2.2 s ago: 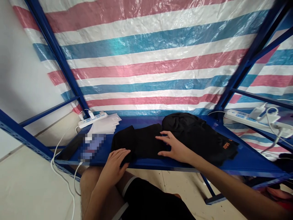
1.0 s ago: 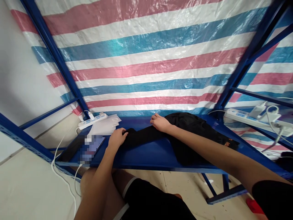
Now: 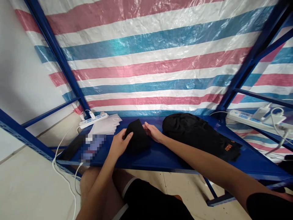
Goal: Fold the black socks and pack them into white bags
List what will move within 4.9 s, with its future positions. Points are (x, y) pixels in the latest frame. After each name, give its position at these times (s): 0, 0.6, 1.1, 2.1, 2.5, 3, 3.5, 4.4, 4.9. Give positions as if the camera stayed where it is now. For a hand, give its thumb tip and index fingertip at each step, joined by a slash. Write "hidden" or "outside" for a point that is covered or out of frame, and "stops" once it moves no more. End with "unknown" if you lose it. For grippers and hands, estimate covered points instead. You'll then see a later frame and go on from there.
black sock: (137, 137) (144, 138) (141, 127) (144, 129) (144, 129) (144, 128) (144, 130) (145, 132) (143, 128)
left hand: (132, 135)/(132, 133) (141, 132)/(138, 127) (139, 134)/(142, 131) (143, 129)/(142, 132) (145, 134)/(146, 129) (143, 131)/(142, 129) (144, 134)/(143, 129) (144, 133)/(146, 128) (129, 122)/(128, 119)
right hand: (144, 124)/(138, 130) (144, 132)/(144, 129) (147, 134)/(144, 131) (147, 136)/(147, 131) (147, 133)/(146, 130) (148, 133)/(146, 129) (148, 130)/(146, 128) (147, 137)/(148, 130) (146, 135)/(148, 129)

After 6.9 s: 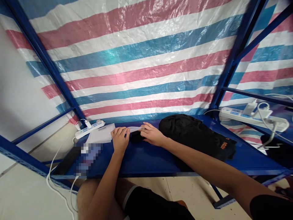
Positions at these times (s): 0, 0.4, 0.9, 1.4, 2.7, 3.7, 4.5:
black sock: (136, 136) (134, 134) (141, 128) (143, 132) hidden hidden hidden
translucent white bag: (134, 129) (128, 127) (141, 135) (143, 138) (135, 128) (139, 128) (140, 129)
left hand: (128, 130)/(129, 129) (123, 133)/(126, 125) (133, 135)/(135, 124) (139, 139)/(142, 125) (141, 134)/(142, 131) (125, 128)/(126, 127) (112, 135)/(111, 134)
right hand: (144, 139)/(142, 138) (141, 140)/(145, 136) (141, 135)/(141, 122) (145, 131)/(140, 127) (144, 132)/(142, 133) (150, 121)/(152, 123) (150, 122)/(152, 124)

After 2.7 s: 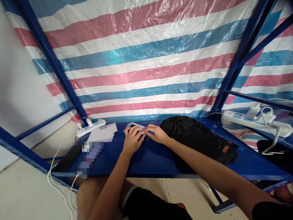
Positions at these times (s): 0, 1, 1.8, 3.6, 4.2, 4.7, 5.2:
translucent white bag: (137, 128) (141, 128) (141, 129) (83, 135) (83, 139) stops
stack of white bags: (103, 133) (103, 133) (102, 133) (133, 136) (126, 137) (124, 130) (122, 129)
left hand: (143, 134)/(144, 132) (127, 128)/(128, 127) (114, 135)/(113, 133) (144, 147)/(140, 138) (138, 148)/(131, 142) (120, 140)/(124, 136) (136, 136)/(135, 133)
right hand: (146, 133)/(144, 133) (152, 122)/(154, 123) (152, 123)/(154, 125) (88, 137)/(91, 133) (158, 129)/(157, 128) (170, 134)/(168, 132) (165, 136)/(167, 127)

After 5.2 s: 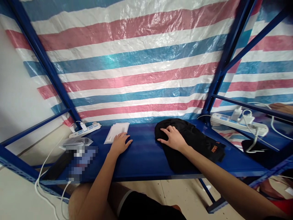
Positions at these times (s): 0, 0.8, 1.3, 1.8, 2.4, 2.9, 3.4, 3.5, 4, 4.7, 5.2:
black sock: (176, 134) (131, 147) (130, 147) (135, 150) (138, 155) (138, 148) (137, 164) (138, 164) (144, 157) (142, 149) (140, 127)
left hand: (131, 139)/(130, 136) (123, 168)/(133, 159) (119, 167)/(125, 159) (122, 175)/(129, 165) (119, 170)/(124, 165) (124, 143)/(124, 145) (124, 162)/(124, 151) (123, 168)/(126, 157) (137, 172)/(144, 163) (141, 143)/(138, 143) (137, 135)/(143, 131)
right hand: (159, 138)/(161, 129) (151, 164)/(142, 155) (154, 148)/(151, 141) (161, 141)/(158, 136) (166, 160)/(161, 158) (145, 134)/(146, 135) (141, 139)/(141, 137) (139, 141)/(137, 137) (136, 146)/(131, 142) (144, 144)/(143, 139) (145, 133)/(143, 131)

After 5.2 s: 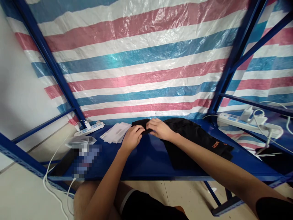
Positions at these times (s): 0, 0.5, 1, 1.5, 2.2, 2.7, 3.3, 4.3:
black sock: (143, 126) (143, 136) (143, 136) (146, 140) (148, 144) (145, 138) (143, 139) (139, 133)
left hand: (140, 135)/(146, 131) (143, 141)/(146, 140) (144, 146)/(147, 142) (145, 145)/(146, 142) (146, 148)/(146, 143) (141, 134)/(142, 133) (128, 131)/(129, 130) (134, 136)/(134, 125)
right hand: (149, 133)/(146, 131) (147, 139)/(148, 135) (151, 146)/(146, 141) (148, 139)/(149, 141) (152, 149)/(147, 140) (144, 133)/(147, 135) (144, 142)/(140, 134) (142, 140)/(140, 130)

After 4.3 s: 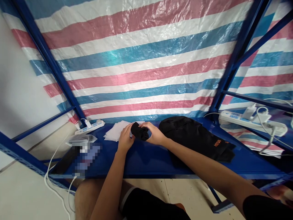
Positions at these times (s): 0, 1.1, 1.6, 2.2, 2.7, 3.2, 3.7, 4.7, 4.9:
translucent white bag: (140, 137) (137, 136) (140, 133) (141, 130) (141, 130) (128, 126) (93, 128) stops
left hand: (134, 134)/(134, 123) (140, 137)/(139, 127) (140, 135)/(144, 132) (136, 132)/(136, 131) (136, 131)/(137, 132) (118, 125)/(117, 127) (101, 132)/(99, 132) (137, 160)/(143, 152) (141, 178)/(146, 164)
right hand: (143, 138)/(140, 129) (145, 134)/(140, 130) (143, 133)/(141, 132) (146, 129)/(143, 126) (146, 128)/(143, 128) (152, 123)/(152, 117) (151, 125)/(150, 121) (157, 166)/(148, 155) (172, 184)/(157, 159)

